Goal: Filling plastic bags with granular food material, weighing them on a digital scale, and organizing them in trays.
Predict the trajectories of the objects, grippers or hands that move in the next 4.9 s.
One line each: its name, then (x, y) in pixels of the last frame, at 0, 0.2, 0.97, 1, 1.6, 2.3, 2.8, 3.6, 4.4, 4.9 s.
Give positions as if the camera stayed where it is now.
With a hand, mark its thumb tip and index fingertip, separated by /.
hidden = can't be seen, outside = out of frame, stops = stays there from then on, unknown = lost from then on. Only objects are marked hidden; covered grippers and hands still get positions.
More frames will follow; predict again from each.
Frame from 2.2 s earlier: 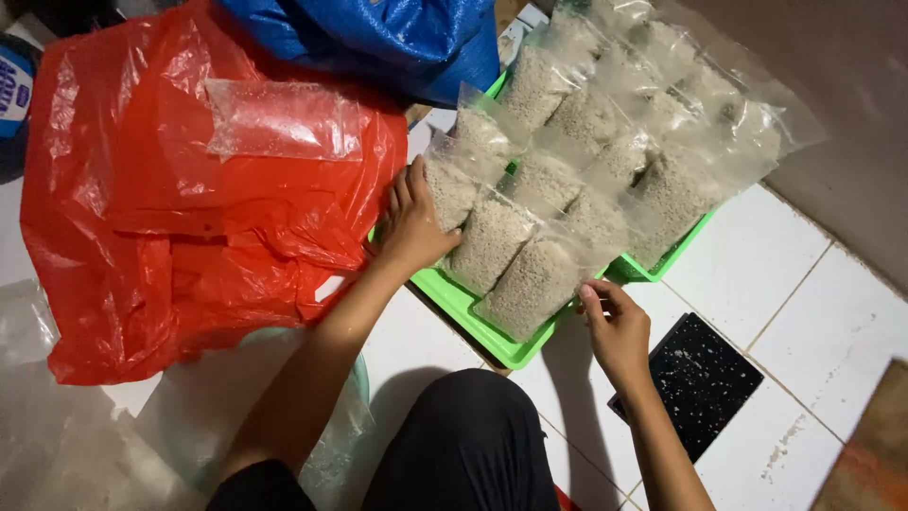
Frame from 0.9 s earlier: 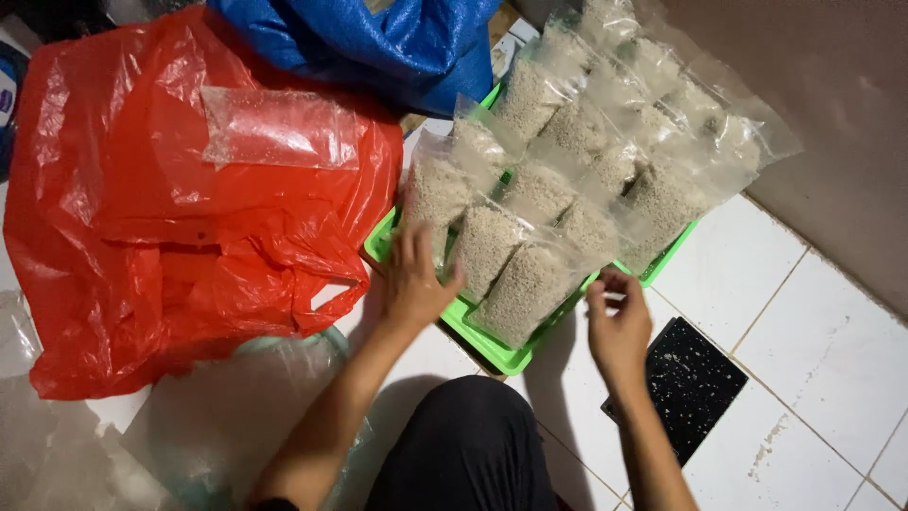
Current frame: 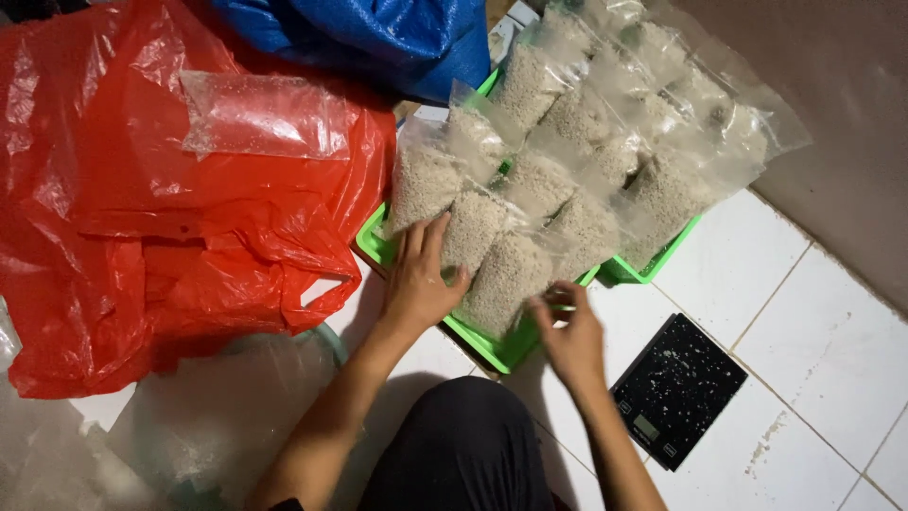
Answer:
left hand: (464, 271)/(449, 215) (472, 200)/(449, 156) (502, 153)/(445, 65) (502, 155)/(446, 66) (544, 112)/(511, 18) (544, 106)/(508, 14) (573, 53)/outside (578, 29)/outside (604, 11)/(611, 19) (615, 6)/outside
right hand: (530, 300)/(556, 287) (586, 275)/(628, 260) (568, 269)/(617, 240) (568, 269)/(617, 239) (565, 284)/(593, 251) (570, 289)/(587, 261) (574, 287)/(577, 271) (581, 295)/(583, 280) stops

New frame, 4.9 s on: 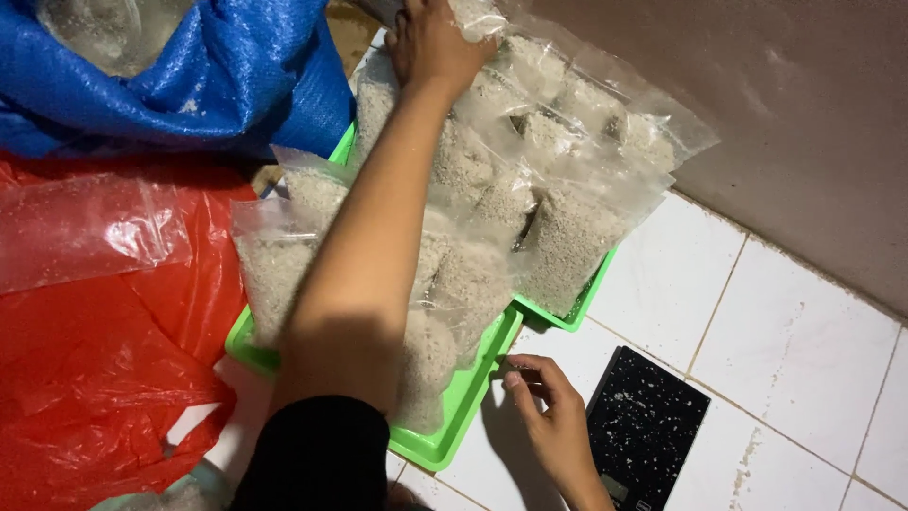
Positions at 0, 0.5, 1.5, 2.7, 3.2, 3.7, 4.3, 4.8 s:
left hand: (491, 41)/outside (499, 49)/(444, 9) (511, 28)/(513, 34) (564, 64)/(565, 53) (551, 55)/(567, 57) (623, 99)/(627, 90) (611, 90)/(618, 84) (417, 113)/(379, 84)
right hand: (508, 380)/(508, 364) (506, 384)/(505, 369) (514, 398)/(511, 384) (518, 399)/(513, 387) (520, 404)/(515, 391) (526, 401)/(521, 387) (549, 390)/(550, 376) (563, 307)/(580, 276)

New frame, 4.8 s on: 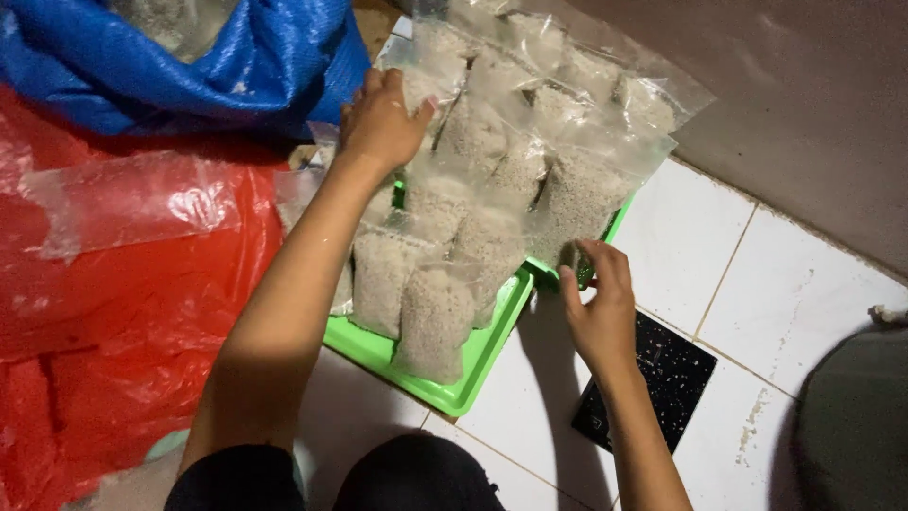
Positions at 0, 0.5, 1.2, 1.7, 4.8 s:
left hand: (429, 101)/(395, 76) (430, 171)/(418, 133) (359, 420)/(355, 388) (358, 467)/(356, 436) (290, 374)/(205, 330)
right hand: (564, 270)/(579, 243) (598, 421)/(601, 401) outside outside unknown

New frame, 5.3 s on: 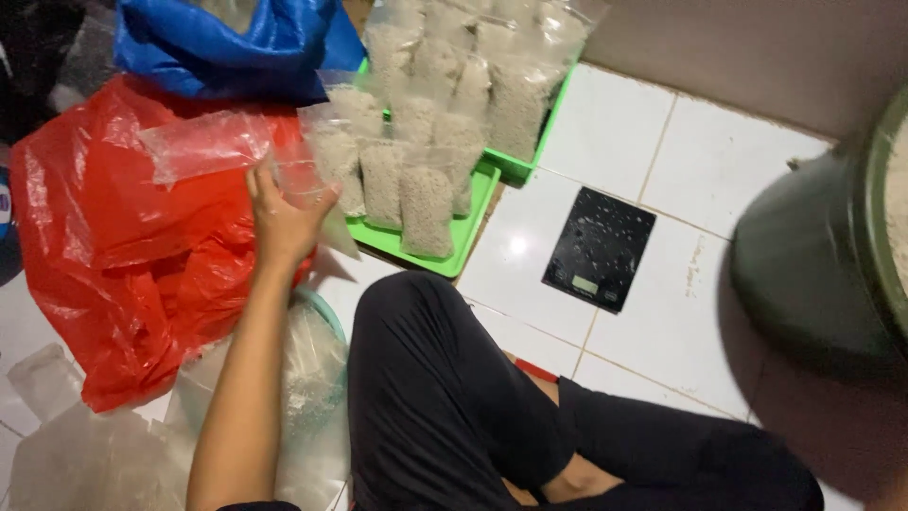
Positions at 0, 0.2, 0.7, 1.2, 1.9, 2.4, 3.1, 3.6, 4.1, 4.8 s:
clear plastic zip bag: (312, 196) (317, 188) (332, 162) (332, 169) (331, 147) (331, 147) (331, 147) (333, 146) (339, 152) (473, 188)
left hand: (338, 197)/(273, 154) (346, 188)/(274, 149) (374, 168)/(294, 136) (367, 178)/(293, 143) (409, 171)/(395, 143) (398, 165)/(397, 144) (391, 165)/(388, 141) (376, 167)/(298, 132) (388, 163)/(308, 139) (469, 165)/(433, 113)

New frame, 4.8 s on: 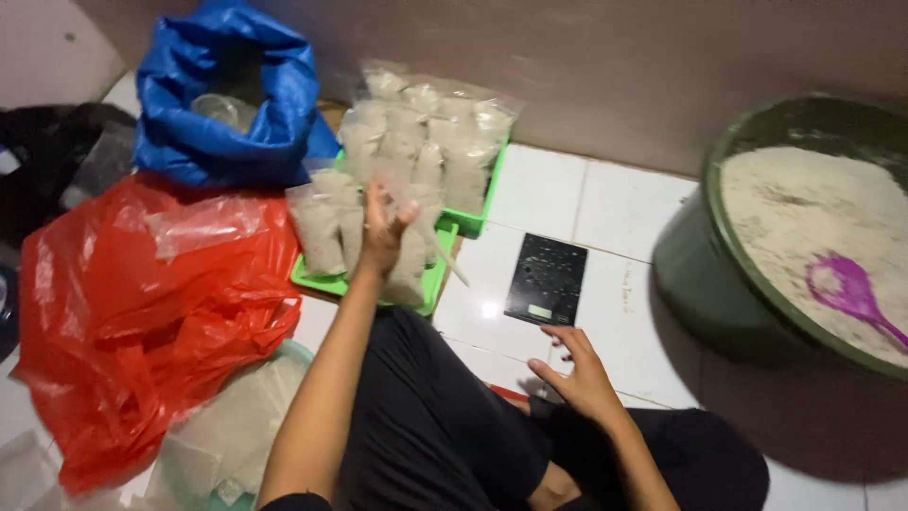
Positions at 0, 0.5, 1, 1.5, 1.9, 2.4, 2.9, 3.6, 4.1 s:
clear plastic zip bag: (420, 227) (576, 281) (583, 289) (601, 265) (761, 194) (810, 192) (814, 198) (822, 205) (824, 214)
purple plastic scoop: (848, 292) (848, 292) (848, 292) (848, 292) (826, 302) (812, 293) (845, 269) (814, 274) outside
left hand: (414, 209)/(385, 177) (575, 282)/(564, 207) (582, 256)/(559, 210) (616, 293)/(589, 230) (793, 244)/(744, 147) (827, 236)/(798, 141) (796, 239)/(794, 154) (794, 251)/(792, 167) (788, 257)/(801, 180)
right hand: (531, 365)/(543, 329) (552, 364)/(596, 274) (562, 353)/(600, 282) (601, 352)/(648, 281) (841, 319)/(855, 306) (846, 327)/(852, 319) (886, 302)/(885, 297) (837, 277)/(824, 282) outside

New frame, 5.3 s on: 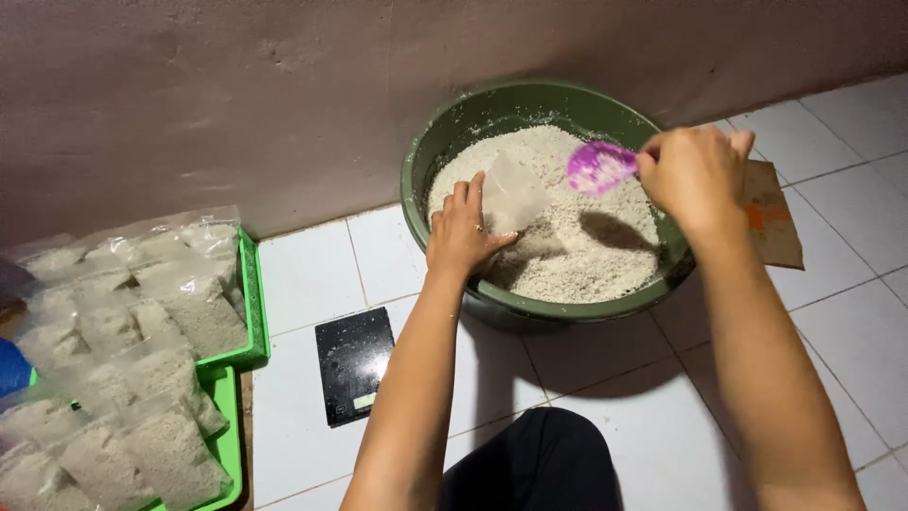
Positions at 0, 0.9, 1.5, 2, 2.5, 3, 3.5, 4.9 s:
purple plastic scoop: (606, 166) (578, 220) (583, 166) (544, 184) (546, 177) (598, 228) (563, 238) (573, 181)
right hand: (646, 158)/(650, 160) (602, 214)/(600, 214) (624, 163)/(624, 162) (569, 172)/(570, 173) (574, 164)/(583, 156) (626, 220)/(629, 222) (577, 234)/(578, 237) (612, 165)/(612, 167)

